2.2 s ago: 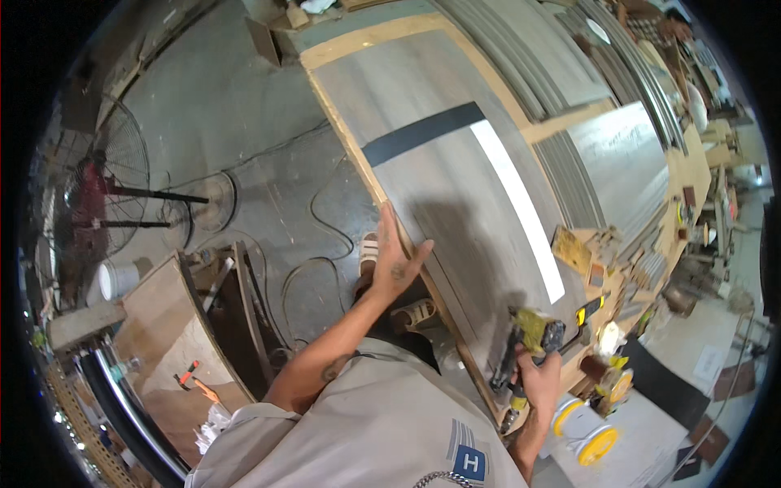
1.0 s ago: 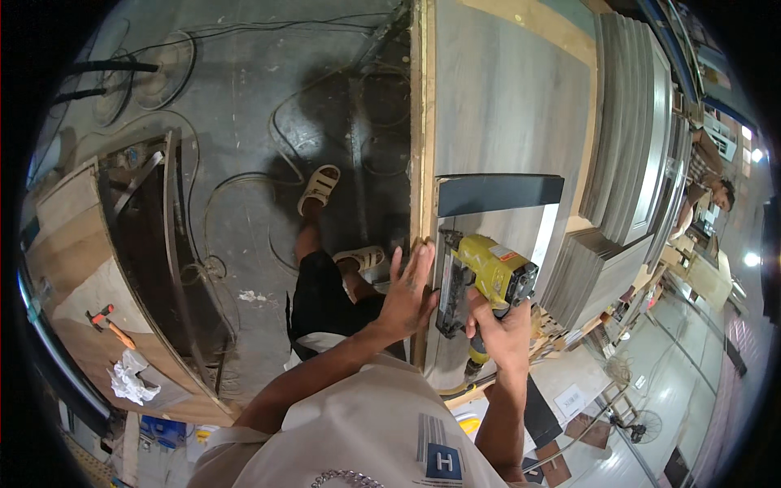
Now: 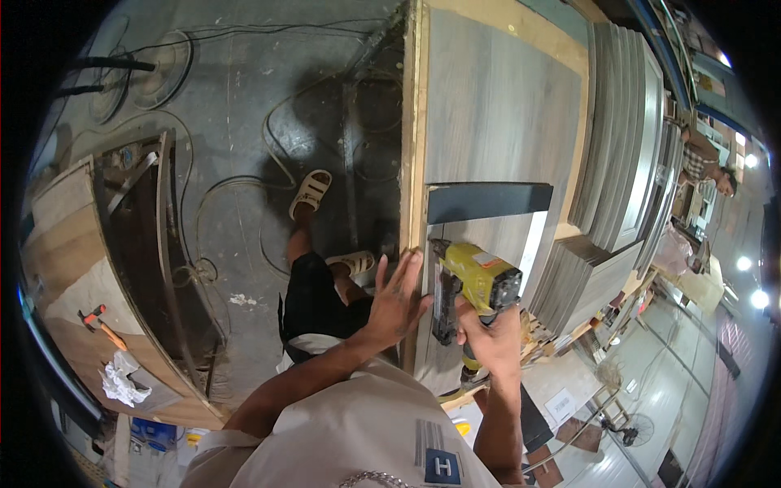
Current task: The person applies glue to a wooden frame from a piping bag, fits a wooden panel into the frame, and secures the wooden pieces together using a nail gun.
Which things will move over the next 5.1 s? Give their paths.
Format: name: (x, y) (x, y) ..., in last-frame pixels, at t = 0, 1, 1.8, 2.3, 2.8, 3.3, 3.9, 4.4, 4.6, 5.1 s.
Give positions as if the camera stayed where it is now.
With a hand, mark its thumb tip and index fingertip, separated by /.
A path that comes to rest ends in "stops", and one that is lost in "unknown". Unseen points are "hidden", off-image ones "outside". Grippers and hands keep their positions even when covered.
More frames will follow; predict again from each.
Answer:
yellow pneumatic nail gun: (477, 284) (495, 318) (530, 310) (526, 294) (530, 270) (529, 272) (531, 276) (529, 272) (529, 276) (498, 328)
left hand: (428, 300)/(415, 257) (435, 277)/(421, 206) (497, 222)/(536, 212) (501, 232)/(532, 205) (495, 230)/(531, 178) unknown
right hand: (459, 304)/(461, 302) (480, 331)/(473, 331) (520, 320)/(514, 320) (518, 299)/(510, 297) (524, 275)/(517, 274) (522, 277)/(516, 276) (524, 281)/(516, 284) (523, 276)/(514, 279) (519, 284)/(512, 280) (491, 337)/(483, 330)

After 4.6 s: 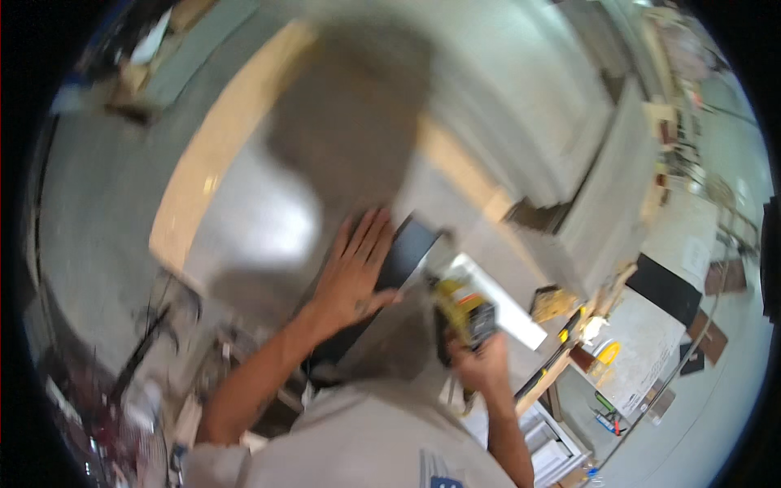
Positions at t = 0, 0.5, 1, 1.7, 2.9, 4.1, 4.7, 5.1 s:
yellow pneumatic nail gun: (464, 311) (483, 356) (489, 402) (497, 402) (502, 374) (501, 366) (490, 409) (440, 429)
left hand: (401, 301)/(385, 225) (415, 321)/(428, 287) (417, 382)/(438, 355) (407, 381)/(433, 361) (388, 371)/(411, 354) (391, 377)/(422, 374) (388, 382)/(425, 370) (395, 385)/(437, 356)
right hand: (446, 339)/(449, 328) (470, 377)/(473, 361) (482, 409)/(481, 402) (484, 411)/(480, 414) (490, 383)/(487, 385) (488, 372)/(484, 374) (477, 415)/(475, 415) (428, 439)/(432, 437)

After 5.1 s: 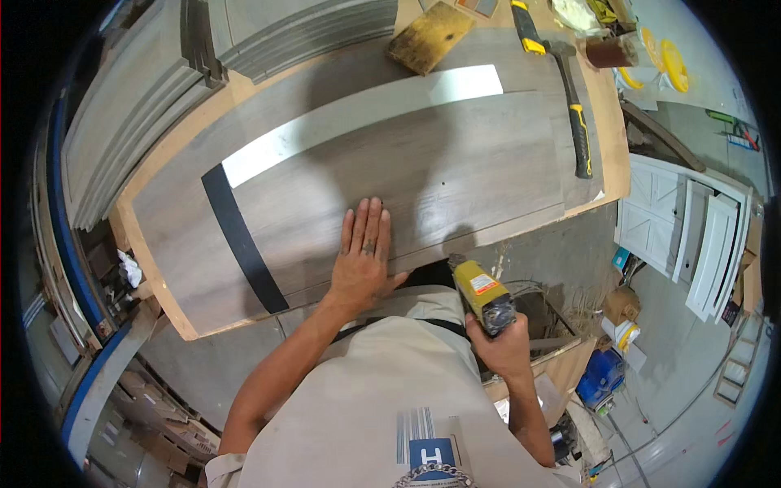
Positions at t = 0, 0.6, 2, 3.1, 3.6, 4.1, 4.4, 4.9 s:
yellow pneumatic nail gun: (482, 295) (463, 304) (500, 228) (377, 260) (404, 236) (565, 190) (569, 194) (589, 201)
left hand: (403, 276)/(387, 213) (404, 278)/(388, 214) (386, 268)/(338, 235) (347, 267)/(322, 281) (344, 268)/(314, 284) (337, 267)/(288, 267) (328, 269)/(285, 267) unknown
right hand: (470, 319)/(480, 311) (450, 332)/(461, 310) (491, 259)/(503, 232) (404, 283)/(409, 278) (425, 268)/(432, 257) (556, 210)/(563, 216) (563, 213)/(571, 207) (580, 223)/(583, 191)

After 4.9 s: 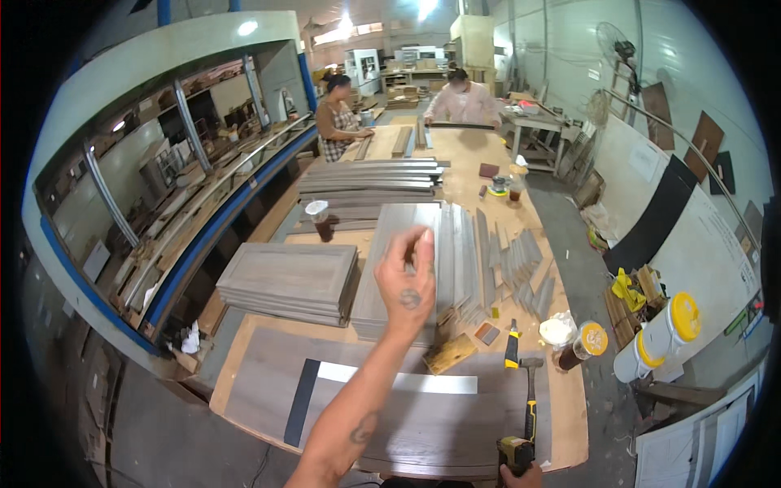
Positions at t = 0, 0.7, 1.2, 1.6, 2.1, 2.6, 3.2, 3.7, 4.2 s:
yellow pneumatic nail gun: (515, 454) (475, 428) (371, 409) (422, 419) (504, 443) (380, 407) (336, 398) (327, 406) (444, 483)
left hand: (425, 236)/(423, 239) (326, 424)/(307, 412) (318, 416)/(299, 403) (306, 419)/(294, 407) (315, 427)/(292, 414) (310, 424)/(294, 411) (300, 422)/(298, 412) (304, 429)/(298, 413) (347, 412)/(346, 396)
right hand: (501, 466)/(514, 449) (465, 444)/(472, 444) (362, 424)/(370, 426) (412, 430)/(424, 430) (492, 451)/(508, 451) (371, 435)/(384, 426) (328, 421)/(345, 407) (321, 425)/(328, 415) outside/(442, 487)

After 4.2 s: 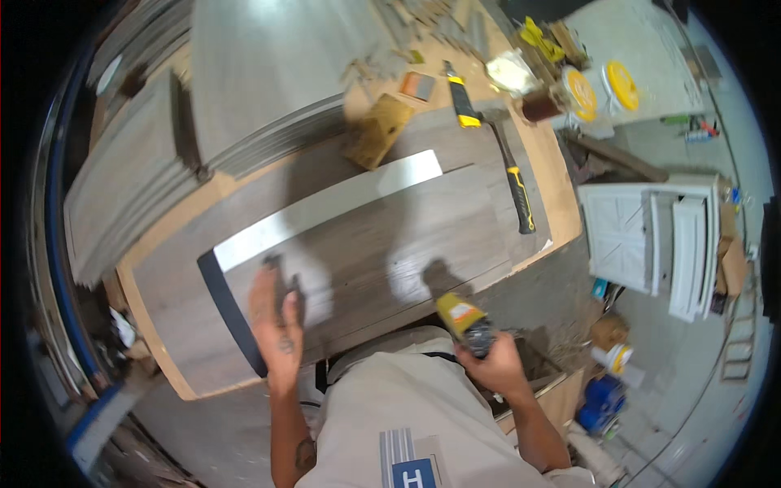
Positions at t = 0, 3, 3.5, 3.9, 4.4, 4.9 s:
yellow pneumatic nail gun: (465, 323) (546, 200) (543, 192) (537, 195) (541, 202) (545, 204)
right hand: (458, 351)/(464, 328) (537, 207)/(560, 189) (536, 210)/(559, 193) (527, 212)/(554, 193) (529, 217)/(555, 198) (541, 213)/(560, 194)

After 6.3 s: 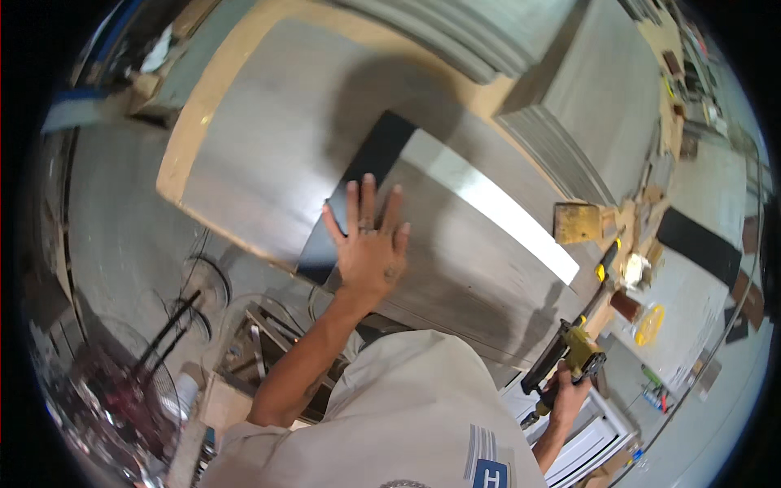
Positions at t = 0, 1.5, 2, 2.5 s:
grey wood-grain panel: (445, 262) (482, 285) (509, 295) (489, 315)
left hand: (403, 227)/(395, 190) (438, 198)/(387, 185) (370, 204)/(343, 211) (279, 224)/(283, 213)
right hand: (562, 363)/(563, 366) (569, 321)/(580, 322) (589, 366)/(587, 355) (575, 377)/(566, 366)

